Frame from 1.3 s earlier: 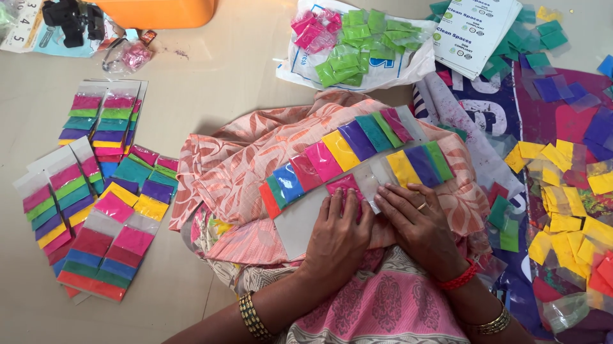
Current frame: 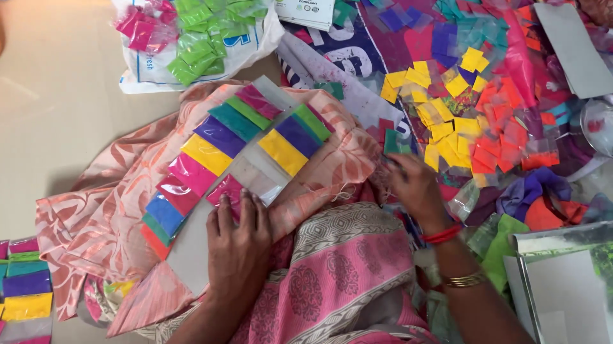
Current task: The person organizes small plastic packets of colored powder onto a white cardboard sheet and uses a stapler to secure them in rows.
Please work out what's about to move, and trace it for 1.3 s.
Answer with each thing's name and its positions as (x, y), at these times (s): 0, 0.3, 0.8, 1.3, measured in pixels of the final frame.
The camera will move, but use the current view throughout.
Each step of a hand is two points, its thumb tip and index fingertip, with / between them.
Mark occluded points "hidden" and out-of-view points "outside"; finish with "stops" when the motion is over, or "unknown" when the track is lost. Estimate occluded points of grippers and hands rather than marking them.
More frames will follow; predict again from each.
blue stapler: hidden hidden (429, 202) (378, 199)
right hand: (392, 166)/(390, 153) (409, 227)/(420, 199) (427, 199)/(424, 192) (388, 185)/(366, 169)

